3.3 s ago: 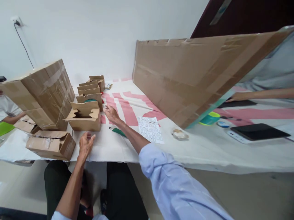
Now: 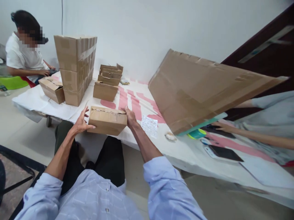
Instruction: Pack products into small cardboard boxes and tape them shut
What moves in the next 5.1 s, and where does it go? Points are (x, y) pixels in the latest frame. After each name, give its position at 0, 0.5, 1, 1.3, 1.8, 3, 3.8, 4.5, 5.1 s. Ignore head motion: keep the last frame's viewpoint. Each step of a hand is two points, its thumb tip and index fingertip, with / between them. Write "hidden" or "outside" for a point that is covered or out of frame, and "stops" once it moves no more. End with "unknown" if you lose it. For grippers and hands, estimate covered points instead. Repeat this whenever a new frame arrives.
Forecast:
small cardboard box with a wrapped product inside: (107, 120) (113, 121) (115, 121) (112, 119) (111, 117) (111, 118) (111, 118) (112, 118) (115, 117)
left hand: (95, 127)/(88, 106) (104, 134)/(98, 110) (110, 133)/(104, 112) (114, 129)/(106, 110) (115, 130)/(107, 110) (117, 132)/(108, 111) stops
right hand: (124, 105)/(119, 109) (125, 114)/(125, 117) (133, 106)/(131, 107) (115, 113)/(111, 115) (112, 117)/(109, 118) (112, 118)/(112, 120) (113, 117)/(112, 119) (114, 117)/(113, 119) (118, 114)/(117, 118)

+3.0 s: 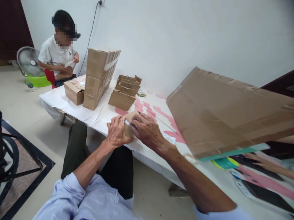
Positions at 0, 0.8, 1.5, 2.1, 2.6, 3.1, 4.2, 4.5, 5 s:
right hand: (131, 124)/(130, 126) (132, 124)/(130, 126) (132, 124)/(131, 126) (138, 121)/(135, 125) (135, 122)/(134, 126) (138, 123)/(135, 122) (137, 124)/(136, 125) stops

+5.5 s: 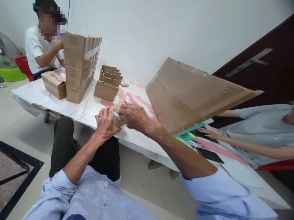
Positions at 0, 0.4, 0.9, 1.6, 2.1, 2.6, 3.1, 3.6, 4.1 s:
left hand: (119, 128)/(114, 109) (120, 129)/(115, 109) (119, 129)/(115, 109) (118, 129)/(115, 108) (118, 128)/(115, 108) (119, 128)/(115, 108) (114, 124)/(110, 105) (111, 118)/(105, 102) (115, 119)/(108, 100)
right hand: (122, 114)/(120, 117) (122, 114)/(118, 115) (122, 114)/(119, 114) (123, 115)/(119, 115) (121, 115)/(121, 116) (121, 116)/(119, 117) (148, 106)/(149, 109) (159, 131)/(160, 133) (153, 132)/(152, 133)

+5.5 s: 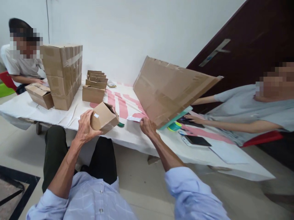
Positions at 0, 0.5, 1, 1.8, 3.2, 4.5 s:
white sticker sheet: (135, 119) (128, 122) (129, 119) stops
left hand: (101, 132)/(94, 111) (100, 130)/(93, 111) (98, 128)/(92, 109) (99, 130)/(92, 110) (105, 135)/(99, 112) (104, 136)/(101, 113)
right hand: (141, 122)/(140, 122) (133, 132)/(132, 133) (130, 129)/(132, 127) (130, 132)/(131, 127) (102, 117)/(102, 119) (104, 114)/(103, 117)

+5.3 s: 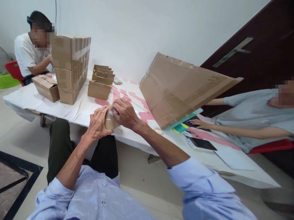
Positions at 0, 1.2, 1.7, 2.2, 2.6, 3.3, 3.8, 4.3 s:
right hand: (113, 110)/(111, 113) (113, 111)/(111, 114) (113, 113)/(110, 114) (113, 113)/(110, 114) (112, 112)/(109, 115) (110, 112)/(110, 116) (111, 112)/(110, 116) (133, 99)/(133, 103)

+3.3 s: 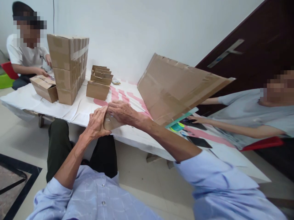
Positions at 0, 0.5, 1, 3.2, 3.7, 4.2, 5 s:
small cardboard box with a wrapped product inside: (112, 119) (111, 119) (114, 115) hidden hidden hidden (98, 119)
right hand: (109, 112)/(109, 116) (109, 112)/(109, 116) (131, 99)/(131, 103) (145, 124)/(143, 125) (143, 125)/(142, 127) (145, 124)/(143, 124) (111, 131)/(112, 130)

